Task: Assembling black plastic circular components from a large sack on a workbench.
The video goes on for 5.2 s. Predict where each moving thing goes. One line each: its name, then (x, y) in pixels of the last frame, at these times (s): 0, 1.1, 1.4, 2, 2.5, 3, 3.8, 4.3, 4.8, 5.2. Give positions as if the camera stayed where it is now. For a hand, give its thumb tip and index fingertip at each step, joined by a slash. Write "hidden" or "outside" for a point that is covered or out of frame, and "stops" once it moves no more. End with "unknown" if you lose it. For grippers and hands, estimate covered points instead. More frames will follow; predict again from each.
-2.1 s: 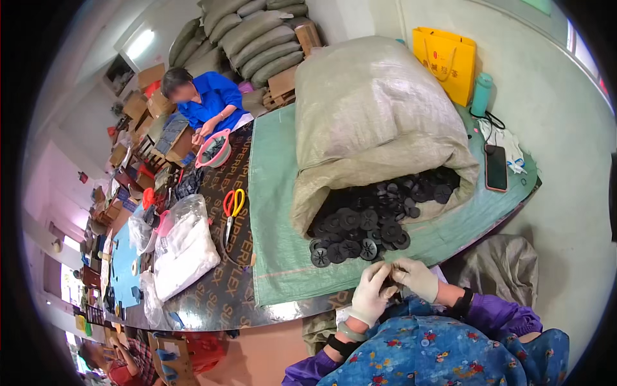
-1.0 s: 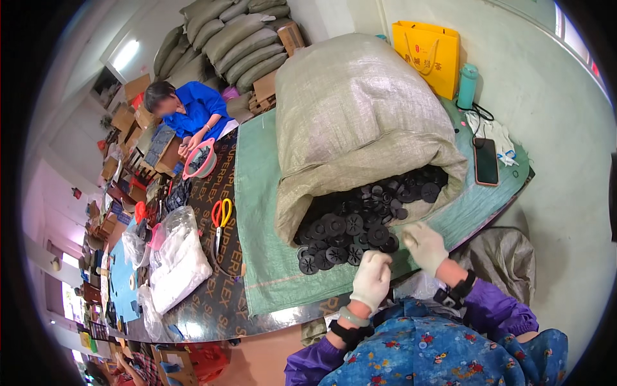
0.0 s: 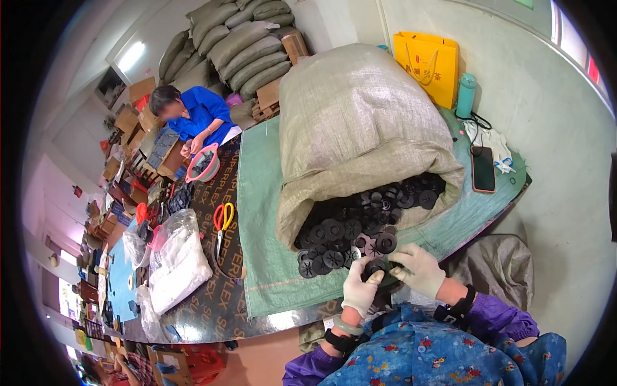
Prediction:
black plastic disc assembly: (376, 269) (387, 276) (393, 277) (397, 278) (390, 274) (385, 270) hidden hidden hidden hidden
black plastic ring disc: (386, 242) (386, 242) (386, 242) (386, 242) (386, 242) (386, 242) (384, 244) (381, 267) (382, 274) (382, 274)
left hand: (379, 273)/(372, 258) (397, 280)/(385, 259) (401, 280)/(388, 255) (405, 282)/(397, 266) (398, 277)/(392, 261) (380, 264)/(385, 252) (392, 257)/(389, 244) (393, 265)/(391, 258) (392, 275)/(390, 272) (396, 278)/(384, 259)
right hand: (393, 272)/(392, 259) (396, 274)/(393, 262) (398, 268)/(398, 269) (401, 268)/(403, 267) (399, 266)/(400, 266) (387, 267)/(386, 256) (401, 248)/(396, 240) (407, 260)/(406, 250) (396, 275)/(395, 260) (394, 275)/(389, 263)

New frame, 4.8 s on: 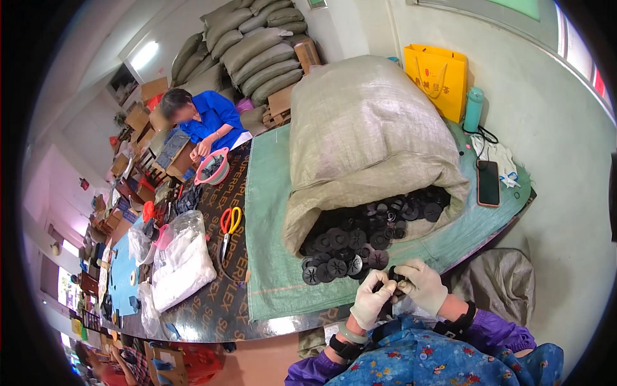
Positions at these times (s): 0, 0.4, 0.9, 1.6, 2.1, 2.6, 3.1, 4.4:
left hand: (393, 285)/(392, 282) (397, 289)/(386, 269) (381, 289)/(384, 274) (376, 290)/(378, 276) (381, 293)/(378, 284) (379, 289)/(375, 279) (386, 298)/(381, 287) (322, 335)/(328, 337)
right hand: (397, 285)/(397, 270) (395, 285)/(391, 273) (384, 289)/(385, 277) (382, 287)/(384, 276) (385, 290)/(390, 285) (386, 285)/(386, 278) (388, 292)/(392, 286) (431, 240)/(427, 231)

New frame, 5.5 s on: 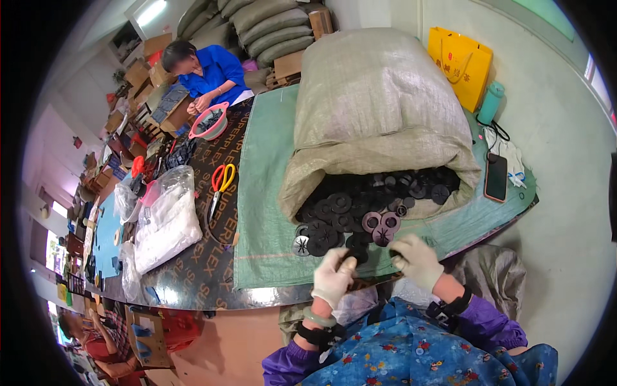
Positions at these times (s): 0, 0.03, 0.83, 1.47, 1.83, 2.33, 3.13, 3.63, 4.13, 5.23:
black plastic disc: (349, 258) (360, 261) (378, 273) (370, 274) hidden hidden hidden hidden hidden hidden
black plastic disc: (358, 242) (358, 242) (358, 242) (358, 242) (355, 243) (351, 264) (376, 269) (378, 270) (379, 270) hidden
left hand: (353, 259)/(350, 251) (358, 262)/(357, 255) (384, 281)/(377, 259) (369, 280)/(366, 266) (356, 255)/(356, 247) (356, 264)/(352, 256) (375, 271)/(378, 260) (388, 275)/(381, 255) (389, 276)/(383, 252) (386, 252)/(386, 239)
right hand: (394, 260)/(393, 247) (389, 265)/(387, 251) (382, 274)/(384, 267) (376, 268)/(378, 264) (368, 270)/(368, 261) (388, 266)/(385, 258) (381, 277)/(377, 262) (387, 271)/(385, 261) (389, 270)/(387, 263) (402, 226)/(401, 217)

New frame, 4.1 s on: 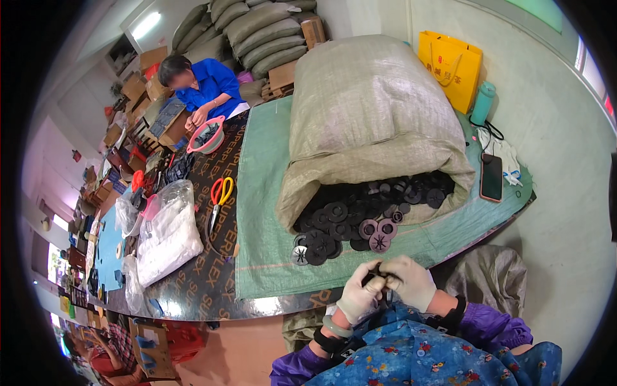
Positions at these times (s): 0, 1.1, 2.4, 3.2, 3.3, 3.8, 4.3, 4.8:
glossy slotted plastic disc: (380, 242) (381, 244) (376, 273) (376, 276) (373, 280) (377, 279) (315, 304) hidden
left hand: (387, 282)/(381, 258) (384, 258)/(384, 245) (375, 272)/(379, 256) (385, 280)/(383, 264) (380, 279)/(384, 268) (384, 285)/(378, 265) (313, 310)/(319, 290) (315, 348)/(311, 346)
right hand: (387, 275)/(385, 269) (399, 232)/(398, 223) (387, 277)/(383, 261) (385, 283)/(383, 269) (383, 286)/(381, 272) (385, 274)/(386, 270) (401, 256)/(396, 258) (422, 238)/(417, 239)

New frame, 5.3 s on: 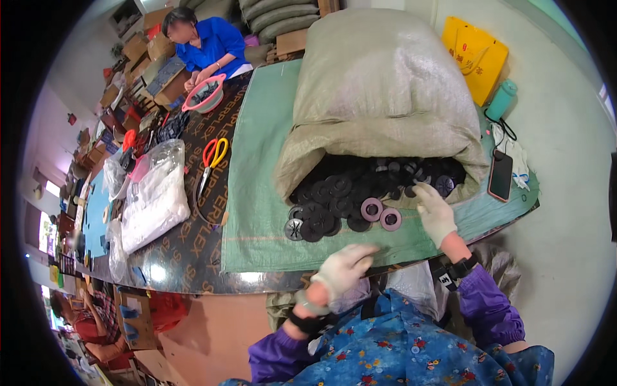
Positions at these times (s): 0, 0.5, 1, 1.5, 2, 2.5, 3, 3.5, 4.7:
glossy plastic ring: (390, 219) (389, 226) (385, 253) (385, 256) (383, 255) hidden hidden hidden hidden
glossy plastic ring: (372, 209) (372, 209) (372, 209) (372, 209) (372, 209) (375, 225) (379, 243) (383, 258) (385, 256)
left hand: (369, 261)/(374, 249) (389, 244)/(389, 227) (383, 257)/(384, 250) (393, 264)/(387, 241) (385, 258)/(382, 242) (377, 239)/(375, 226) (376, 245)/(373, 236) (391, 261)/(387, 244) (395, 264)/(386, 238)
right hand: (421, 206)/(418, 191) (408, 233)/(407, 223) (391, 263)/(390, 247) (392, 257)/(395, 248) (400, 245)/(400, 244) (403, 231)/(401, 218) (400, 248)/(399, 233) (390, 263)/(388, 246) (392, 249)/(391, 250)

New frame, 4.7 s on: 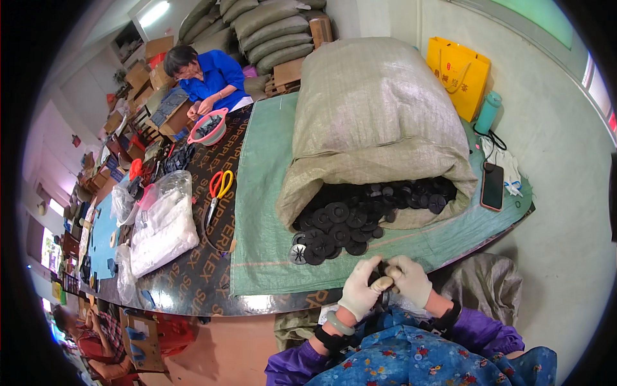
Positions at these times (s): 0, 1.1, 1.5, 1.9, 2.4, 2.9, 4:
black plastic disc: (356, 246) (357, 262) (365, 273) (365, 281) (371, 277) (366, 279) hidden
left hand: (392, 280)/(382, 257) (351, 262)/(350, 264) (365, 273)/(363, 271) (369, 276)/(370, 264) (383, 283)/(371, 261) (374, 283)/(367, 264) (308, 337)/(310, 337)
right hand: (388, 267)/(388, 268) (375, 272)/(374, 258) (372, 281)/(371, 265) (373, 282)/(371, 266) (377, 276)/(376, 269) (373, 277)/(377, 270) (406, 241)/(403, 243)

